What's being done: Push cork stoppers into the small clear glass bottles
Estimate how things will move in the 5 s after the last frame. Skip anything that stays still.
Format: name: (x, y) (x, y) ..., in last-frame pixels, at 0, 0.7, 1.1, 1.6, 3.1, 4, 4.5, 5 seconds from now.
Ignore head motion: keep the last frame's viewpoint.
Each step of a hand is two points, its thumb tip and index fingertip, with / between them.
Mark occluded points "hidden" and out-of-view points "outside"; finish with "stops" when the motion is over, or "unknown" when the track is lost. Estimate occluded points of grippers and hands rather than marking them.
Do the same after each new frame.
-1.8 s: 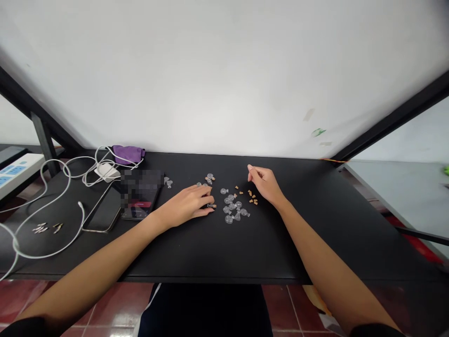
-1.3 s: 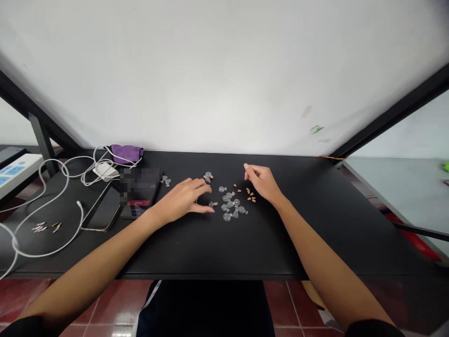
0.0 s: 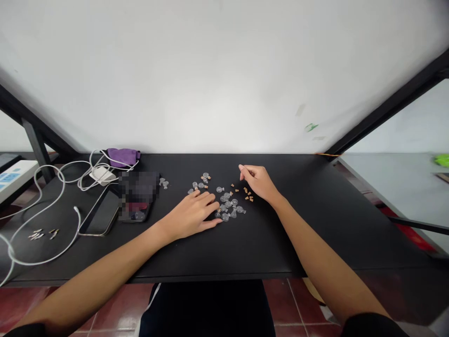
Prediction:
small clear glass bottle: (191, 191) (191, 191) hidden hidden (208, 192) (205, 201) stops
small clear glass bottle: hidden hidden hidden hidden hidden (191, 192) (200, 194) (210, 198)
tiny tan cork stopper: (215, 201) (217, 196) (240, 185) (241, 183) hidden hidden hidden hidden
left hand: (221, 220)/(214, 211) (214, 201)/(217, 201) (213, 200)/(216, 196) (216, 203)/(218, 196) (210, 195)/(210, 194) (194, 194)/(197, 192) (202, 197)/(204, 198) (213, 202)/(216, 202)
right hand: (239, 165)/(244, 180) (218, 193)/(225, 200) (239, 185)/(243, 186) (238, 182)/(242, 185) (229, 185)/(235, 191) (236, 184)/(242, 187) (229, 188)/(234, 191) (215, 197)/(220, 202)

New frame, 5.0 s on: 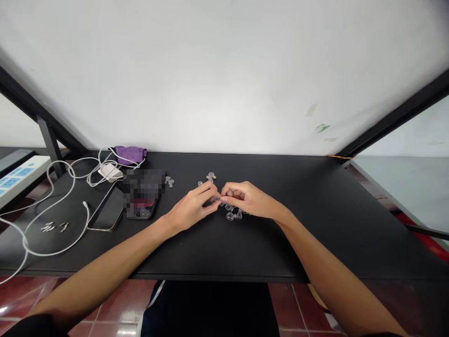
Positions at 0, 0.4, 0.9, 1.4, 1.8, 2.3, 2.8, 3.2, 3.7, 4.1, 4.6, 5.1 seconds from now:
small squarish clear glass bottle: (200, 183) (200, 183) (200, 183) (200, 183) (200, 186) (215, 198) (205, 189) (215, 210) stops
small clear glass bottle: (207, 185) (207, 185) (207, 185) (207, 185) (207, 185) (207, 185) (207, 185) (207, 185) (206, 186) (213, 189) (217, 193) (209, 194)
tiny tan cork stopper: hidden hidden hidden (212, 186) (212, 186) (212, 186) (212, 186) (212, 186) (211, 187) (218, 188) (228, 189) (244, 189)
left hand: (219, 203)/(221, 203) (214, 199)/(214, 200) (215, 205)/(218, 203) (201, 191)/(206, 184) (201, 188)/(204, 187) (220, 200)/(219, 199) (208, 191)/(207, 190) (217, 214)/(216, 211) (205, 188)/(209, 182) (213, 191)/(216, 189) (216, 194)/(219, 193) (207, 194)/(207, 193)
right hand: (221, 198)/(226, 203) (236, 185)/(241, 190) (245, 196)/(248, 196) (242, 186)/(247, 191) (239, 187)/(244, 191) (222, 195)/(230, 203) (242, 184)/(249, 188) (241, 185)/(247, 188) (246, 192)/(250, 193) (230, 189)/(232, 192) (229, 188)/(236, 196) (244, 188)/(263, 190)

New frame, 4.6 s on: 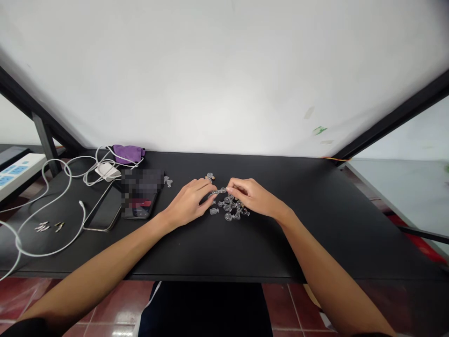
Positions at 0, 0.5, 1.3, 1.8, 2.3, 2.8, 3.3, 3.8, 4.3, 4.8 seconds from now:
small clear glass bottle: (208, 178) (208, 178) hidden hidden (215, 192) (209, 182) (216, 192) hidden hidden hidden
small clear glass bottle: (210, 175) (210, 175) (210, 175) (210, 175) (210, 175) (210, 175) (210, 175) (211, 173) (206, 181) (216, 188)
tiny tan cork stopper: (227, 189) (243, 190) hidden hidden hidden hidden hidden hidden hidden hidden
tiny tan cork stopper: hidden (214, 178) (214, 178) (214, 178) (214, 178) (214, 178) (214, 178) (214, 177) (218, 181) (223, 186)
left hand: (215, 194)/(218, 193) (206, 194)/(206, 193) (207, 185)/(210, 182) (203, 183)/(207, 184) (219, 195)/(223, 190) (212, 185)/(214, 183) (221, 197)/(221, 192) (210, 179)/(217, 173) (207, 180)/(211, 180) (219, 192)/(221, 187)
right hand: (228, 189)/(235, 197) (242, 189)/(262, 191) (240, 191)/(251, 194) (239, 189)/(249, 194) (220, 190)/(226, 198) (237, 181)/(247, 189) (248, 189)/(258, 193) (250, 197)/(258, 200) (230, 183)/(236, 190) (222, 184)/(227, 193)

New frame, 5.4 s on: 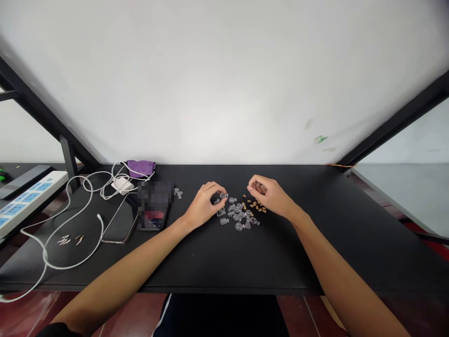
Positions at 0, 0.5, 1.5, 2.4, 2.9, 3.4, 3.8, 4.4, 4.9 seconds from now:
tiny tan cork stopper: (250, 185) (252, 206) hidden hidden hidden hidden hidden hidden hidden
left hand: (225, 198)/(227, 195) (225, 200)/(227, 201) (240, 225)/(241, 198) (237, 218)/(242, 200) (236, 217)/(242, 200) (222, 189)/(228, 188) (215, 182)/(224, 186) (214, 182)/(221, 191) (220, 186)/(221, 192)
right hand: (249, 188)/(254, 192) (254, 206)/(257, 206) (251, 209)/(240, 191) (249, 219)/(243, 204) (249, 169)/(242, 169) (248, 176)/(241, 179) (248, 175)/(243, 180) (240, 178)/(237, 185) (239, 181)/(237, 188)

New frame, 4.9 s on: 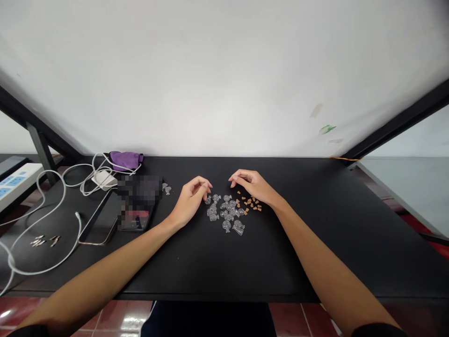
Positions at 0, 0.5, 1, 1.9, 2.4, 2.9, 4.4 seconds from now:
small round clear glass bottle: (227, 198) (227, 198) (227, 198) (225, 197) (222, 191) (218, 191) (216, 190)
left hand: (209, 182)/(211, 188) (209, 182)/(209, 187) (207, 184)/(208, 185) (206, 185)/(206, 185) (210, 186)/(212, 186) (219, 192)/(218, 192) (216, 191)/(215, 192)
right hand: (232, 176)/(230, 183) (230, 185)/(228, 186) (230, 199)/(229, 195) (229, 200)/(228, 196) (227, 193)/(226, 192) (223, 192)/(222, 190) (231, 186)/(231, 187)

